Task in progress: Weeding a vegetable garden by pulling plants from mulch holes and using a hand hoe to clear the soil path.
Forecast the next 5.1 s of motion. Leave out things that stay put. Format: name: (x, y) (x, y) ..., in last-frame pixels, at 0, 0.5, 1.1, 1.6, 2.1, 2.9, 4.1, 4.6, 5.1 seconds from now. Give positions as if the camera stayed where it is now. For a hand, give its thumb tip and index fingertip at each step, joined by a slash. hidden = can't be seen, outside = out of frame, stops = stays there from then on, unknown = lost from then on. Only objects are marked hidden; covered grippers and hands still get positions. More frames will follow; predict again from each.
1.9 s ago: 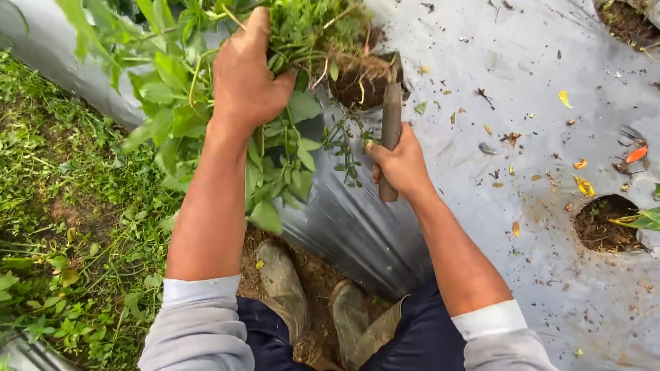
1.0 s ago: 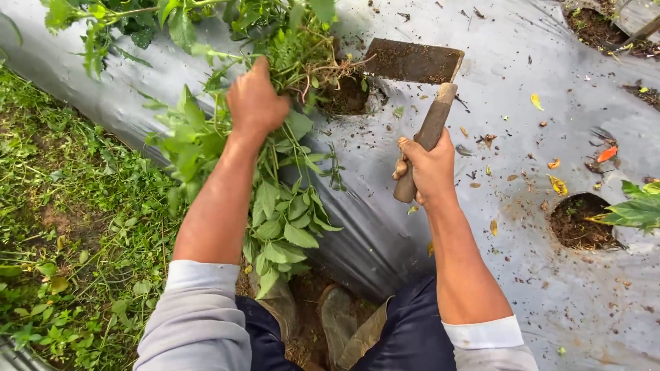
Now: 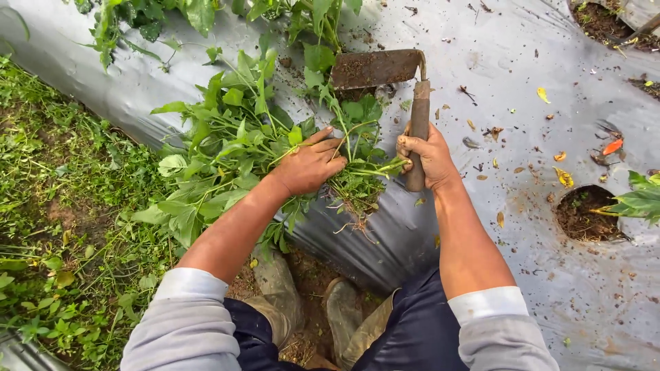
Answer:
hand hoe with wooden handle: (421, 98) (412, 110) (400, 115) (390, 119) (390, 119) (390, 119) (390, 119) (489, 99) (469, 92)
bunch of leafy weeds with roots: (273, 155) (262, 144) (390, 168) outside outside outside hidden hidden hidden
left hand: (337, 163)/(341, 163) (296, 148)/(295, 125) (377, 175)/(418, 114) outside outside outside (341, 198)/(335, 173) (357, 119)/(355, 108) (333, 70)/(337, 70)
right hand: (398, 140)/(406, 134) (398, 156)/(419, 137) (427, 169)/(465, 133) outside outside outside (395, 179)/(431, 151) (422, 125)/(452, 116) (416, 123)/(434, 121)

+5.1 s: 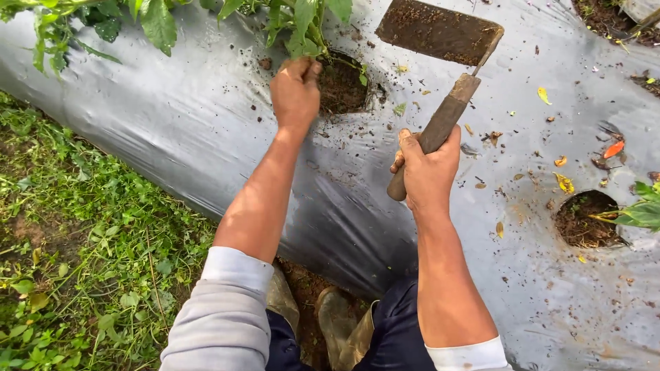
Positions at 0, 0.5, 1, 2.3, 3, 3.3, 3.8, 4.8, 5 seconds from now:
hand hoe with wooden handle: (461, 93) (419, 98) (404, 98) (418, 98) (432, 94) (445, 93) (448, 92) (430, 94) (430, 93)
left hand: (315, 69)/(319, 69) (305, 66)/(311, 67) (296, 68)/(300, 82) (306, 40)/(316, 44) (327, 105)/(341, 102) (315, 83)/(325, 58) (328, 88)/(353, 63) (324, 83)/(328, 73) (321, 82)/(338, 56)
right hand: (406, 132)/(425, 128) (381, 141)/(400, 138) (368, 139)/(386, 137) (375, 144)/(397, 145) (387, 141)/(403, 139) (391, 137)/(413, 135) (393, 132)/(414, 130) (388, 135)/(408, 134) (387, 133)/(408, 136)

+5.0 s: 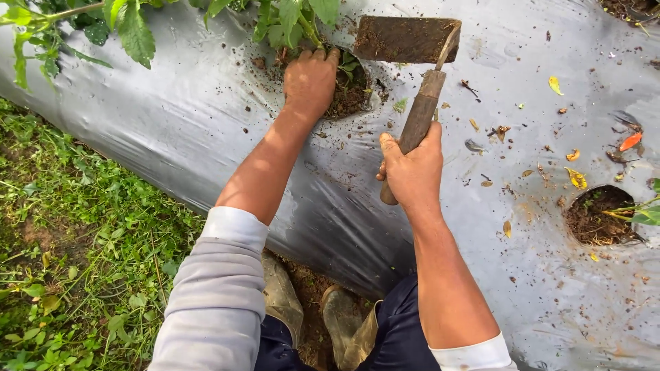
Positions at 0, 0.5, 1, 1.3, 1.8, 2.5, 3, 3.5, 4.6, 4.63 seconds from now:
tall branching leafy weed: (289, 19) (289, 19) (289, 19) (289, 19) (289, 19) (289, 19) (289, 19) (289, 19) (299, 5) (294, 5)
left hand: (317, 78)/(335, 50) (301, 104)/(311, 108) (333, 125)/(308, 107) (309, 100)/(319, 96) (284, 81)/(302, 76) (288, 120)/(293, 115) (307, 64)/(292, 54) (309, 57)/(323, 37) (316, 65)/(314, 68) (318, 70)/(314, 74)

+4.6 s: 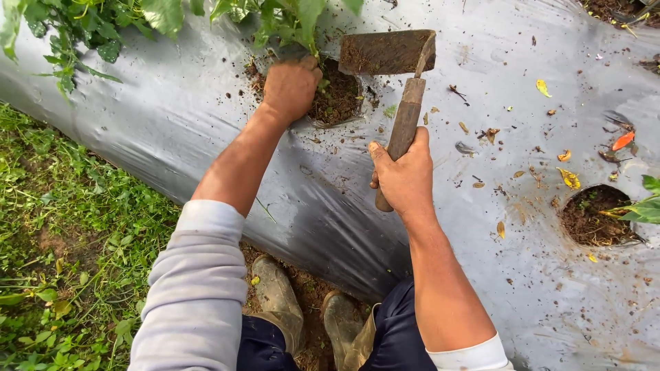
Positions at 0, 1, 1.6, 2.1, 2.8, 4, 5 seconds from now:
hand hoe with wooden handle: (414, 92) (402, 93) (380, 84) (360, 69) (359, 73) (370, 84) (363, 95)
tall branching leafy weed: (284, 19) (156, 106) (170, 149) (180, 142) (186, 149) (178, 164) (164, 155)
left hand: (313, 79)/(310, 82) (296, 81)/(299, 84) (303, 88)/(300, 62) (306, 93)/(306, 81) (315, 94)/(314, 83) (308, 107)/(306, 95) (304, 112)/(300, 109)
right hand: (374, 142)/(396, 141) (367, 142)/(389, 143) (355, 136)/(378, 135) (346, 119)/(367, 111) (333, 116)/(354, 97) (335, 121)/(351, 117) (324, 133)/(333, 130)

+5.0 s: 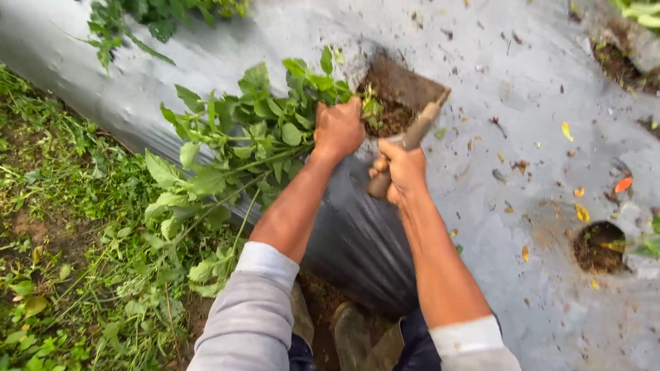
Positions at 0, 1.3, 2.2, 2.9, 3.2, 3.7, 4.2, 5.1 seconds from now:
hand hoe with wooden handle: (425, 115) (434, 104) (430, 116) (506, 128) (495, 134) (480, 133) (464, 129) (441, 127)
tall branching leafy weed: (242, 149) (241, 152) (248, 143) (240, 149) (265, 137) (251, 139) (246, 133) (244, 153)
left hand: (357, 123)/(355, 119) (356, 125)/(355, 118) (356, 131)/(354, 123) (350, 125)/(361, 104) (365, 101)/(379, 85) (354, 63)/(380, 33) (356, 138)/(375, 126) (337, 152)/(338, 147)
right hand: (379, 145)/(387, 144) (394, 136)/(406, 132) (403, 161)/(408, 149) (445, 159)/(462, 164) (440, 159)/(457, 166) (429, 160)/(448, 164) (423, 158)/(437, 156) (351, 140)/(355, 103)

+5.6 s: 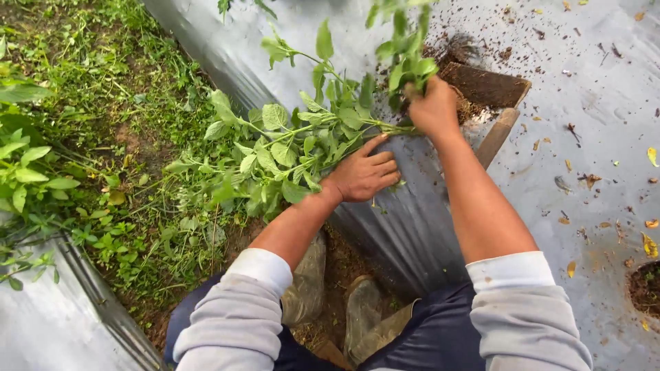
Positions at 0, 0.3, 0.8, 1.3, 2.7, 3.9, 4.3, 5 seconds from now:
tall branching leafy weed: (320, 124) (313, 140) (279, 125) (234, 113) (269, 99) (266, 105) (253, 106) (289, 128)
left hand: (395, 182)/(394, 176) (354, 177)/(356, 185) (322, 169)/(330, 174) (220, 143)/(240, 152) (256, 149)/(247, 139) (226, 112)/(244, 113) (193, 101)/(202, 102) (154, 100)/(182, 108)
right hand: (403, 92)/(411, 88) (430, 105)/(422, 105) (343, 182)/(358, 173) (305, 132)/(290, 136) (282, 127)/(295, 120) (280, 139)/(279, 154) (279, 147)/(269, 153) (290, 148)/(286, 149)

